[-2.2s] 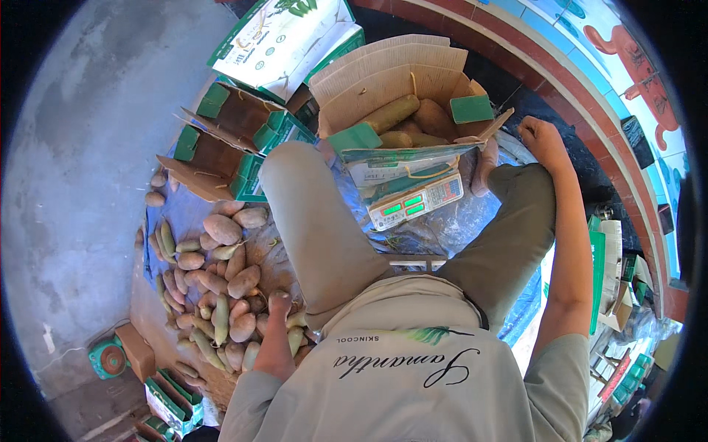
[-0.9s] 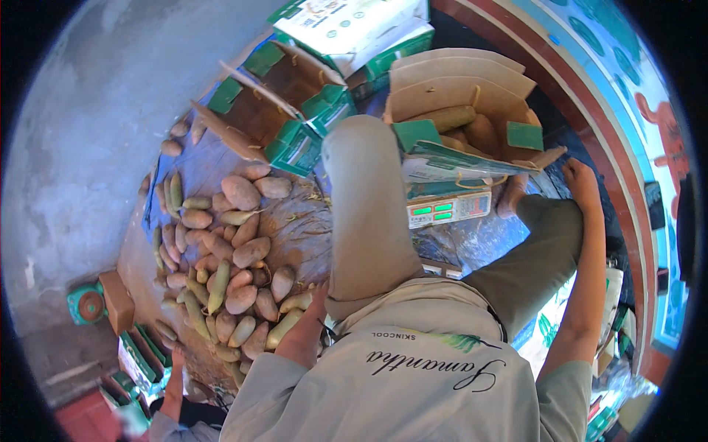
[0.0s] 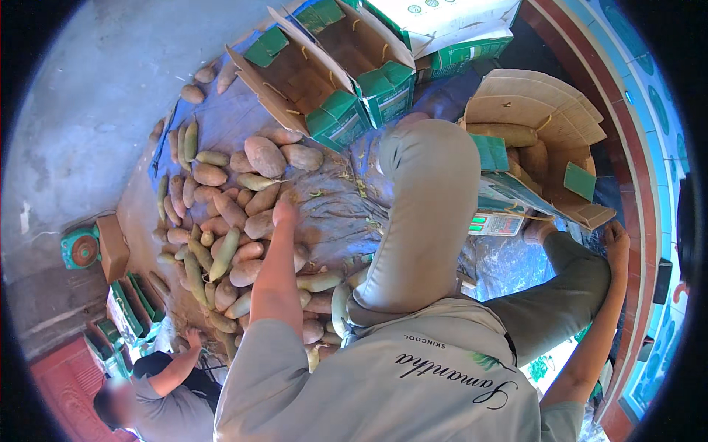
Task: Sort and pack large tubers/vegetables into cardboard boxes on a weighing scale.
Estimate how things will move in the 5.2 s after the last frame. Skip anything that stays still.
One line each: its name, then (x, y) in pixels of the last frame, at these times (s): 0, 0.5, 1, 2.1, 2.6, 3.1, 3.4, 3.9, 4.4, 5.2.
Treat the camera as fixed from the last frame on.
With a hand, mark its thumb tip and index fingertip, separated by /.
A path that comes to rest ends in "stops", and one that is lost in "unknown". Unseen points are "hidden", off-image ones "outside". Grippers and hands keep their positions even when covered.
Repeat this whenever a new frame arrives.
left hand: (297, 204)/(289, 193) (280, 201)/(274, 197) (272, 207)/(267, 204) (306, 222)/(312, 223) (318, 216)/(318, 220) (323, 221)/(323, 217) (331, 224)/(331, 217) (331, 226)/(332, 219) unknown
right hand: (609, 226)/(610, 233) (608, 228)/(604, 228) (606, 224)/(605, 219) (606, 229)/(607, 233) stops

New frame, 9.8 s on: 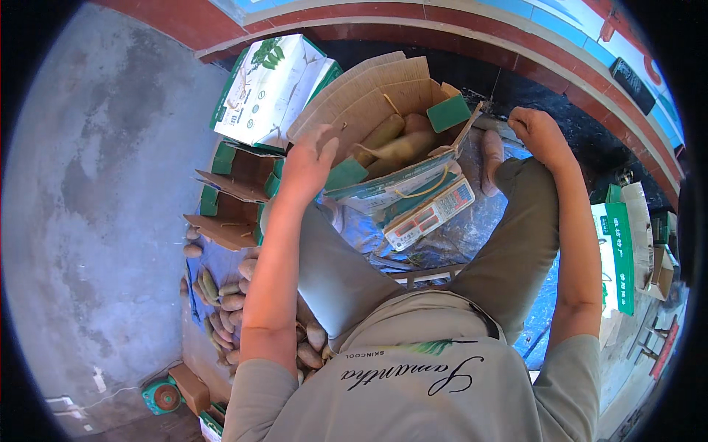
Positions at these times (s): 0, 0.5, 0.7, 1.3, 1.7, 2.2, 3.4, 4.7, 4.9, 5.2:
green and white cardboard box with layered flaps: (387, 133) (387, 133) (387, 133) (387, 133) (387, 133) (387, 133) (378, 125) (547, 206) (564, 260) (560, 290)
left hand: (332, 141)/(329, 133) (241, 216)/(245, 209) (262, 253)/(262, 252) (328, 323)/(326, 323) (336, 313)/(334, 313) (279, 264)/(282, 259) (349, 186)/(341, 179) (503, 200)/(502, 195) (526, 243)/(524, 243) (537, 241)/(536, 237)
right hand: (515, 124)/(519, 125) (511, 124)/(516, 124) (508, 122)/(513, 122) (504, 120)/(507, 119) (500, 108)/(504, 108) (477, 85)/(480, 86) (380, 71)/(378, 68) (594, 207)/(600, 211) (603, 267)/(607, 270) (608, 290)/(608, 292)

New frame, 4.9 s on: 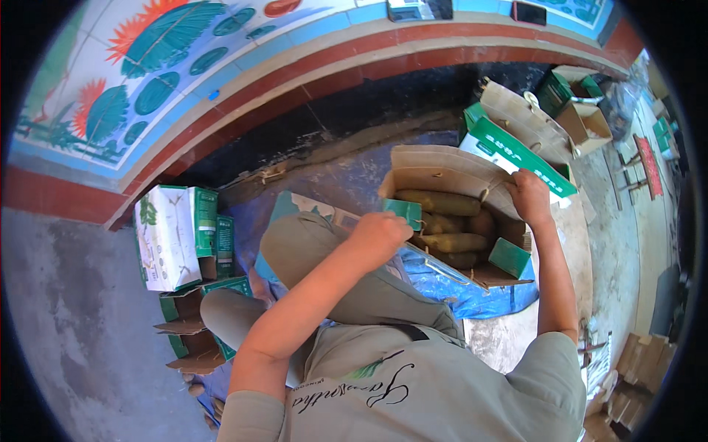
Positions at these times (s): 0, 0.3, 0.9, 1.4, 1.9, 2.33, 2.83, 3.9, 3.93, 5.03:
green and white cardboard box with layered flaps: (456, 219) (478, 242) (483, 242) (483, 242) (483, 242) (483, 243) (495, 234) (495, 235) (495, 235) (568, 284)
long green radish: (456, 242) (456, 242) (456, 242) (480, 259) (476, 250) (483, 257) (483, 257) (483, 257) (483, 257) hidden
left hand: (400, 238)/(398, 239) (400, 234)/(396, 231) (224, 271)/(224, 270) (211, 281)/(214, 283) (214, 283)/(216, 284) (218, 283)/(219, 284) (225, 287)/(225, 288) (230, 294)/(227, 295) stops
right hand: (508, 187)/(515, 186) (527, 202)/(530, 203) (486, 228)/(484, 217) (482, 246)/(491, 232) (476, 279)/(485, 265) (467, 206)/(466, 191) (389, 222)/(390, 216) (420, 242)/(420, 229) (420, 241)/(420, 228) (517, 272)/(522, 265)

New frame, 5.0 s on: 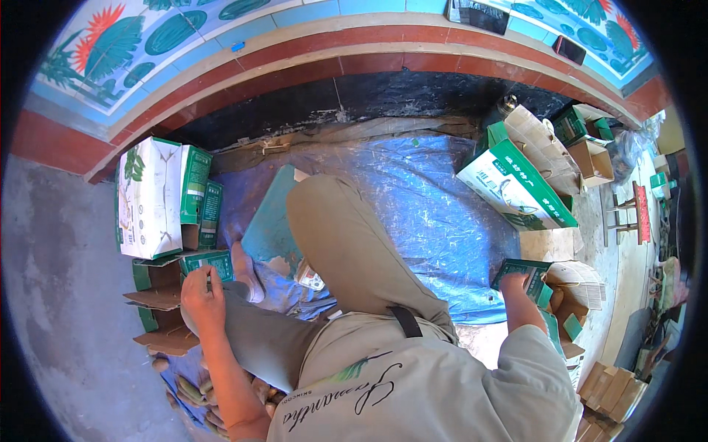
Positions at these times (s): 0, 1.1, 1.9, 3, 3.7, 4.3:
green and white cardboard box with layered flaps: (551, 304) (535, 294) (535, 294) hidden hidden hidden
green and white cardboard box with torn flap: (520, 175) (471, 174) (263, 163) (265, 208) (252, 211) (247, 220)
left hand: (214, 271)/(212, 271) (214, 277)/(210, 281) (207, 283)/(204, 287) (200, 289)/(197, 292) (208, 283)/(203, 285) (197, 340)/(195, 340)
right hand: (504, 285)/(509, 279) (513, 163)/(513, 154) (294, 148)/(289, 147) (296, 201)/(295, 201) (296, 213)/(290, 212) (314, 116)/(306, 111)

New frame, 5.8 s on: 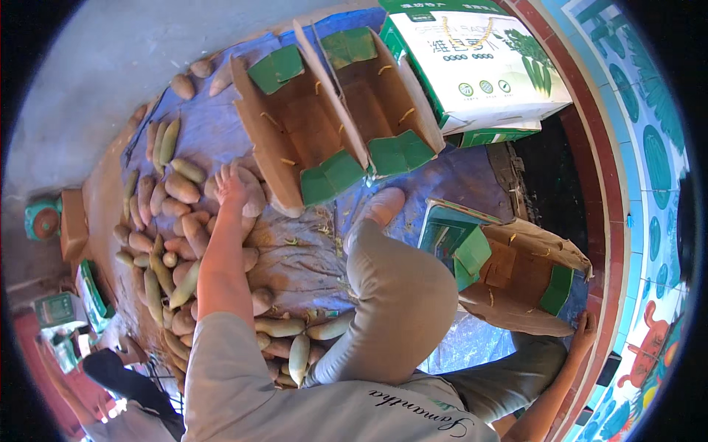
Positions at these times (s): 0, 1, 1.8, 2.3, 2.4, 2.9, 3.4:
green and white cardboard box with torn flap: (514, 276) (514, 276) (523, 274) (525, 273) (526, 272) (514, 258) (514, 254)
large oval brown sweet potato: (248, 192) (260, 221) (270, 260) (275, 243) (279, 227) (442, 192) (511, 251)
left hand: (252, 186)/(239, 160) (269, 234)/(255, 208) (285, 261)/(272, 245) (284, 250)/(277, 237) (285, 244)/(277, 225) (475, 262)/(458, 187) (525, 274)/(522, 232)
right hand: (586, 313)/(584, 313) (579, 313)/(578, 311) (574, 315)/(574, 313) (551, 326)/(565, 315) (548, 329)/(563, 317) (533, 314)/(543, 308) (534, 315)/(536, 313)

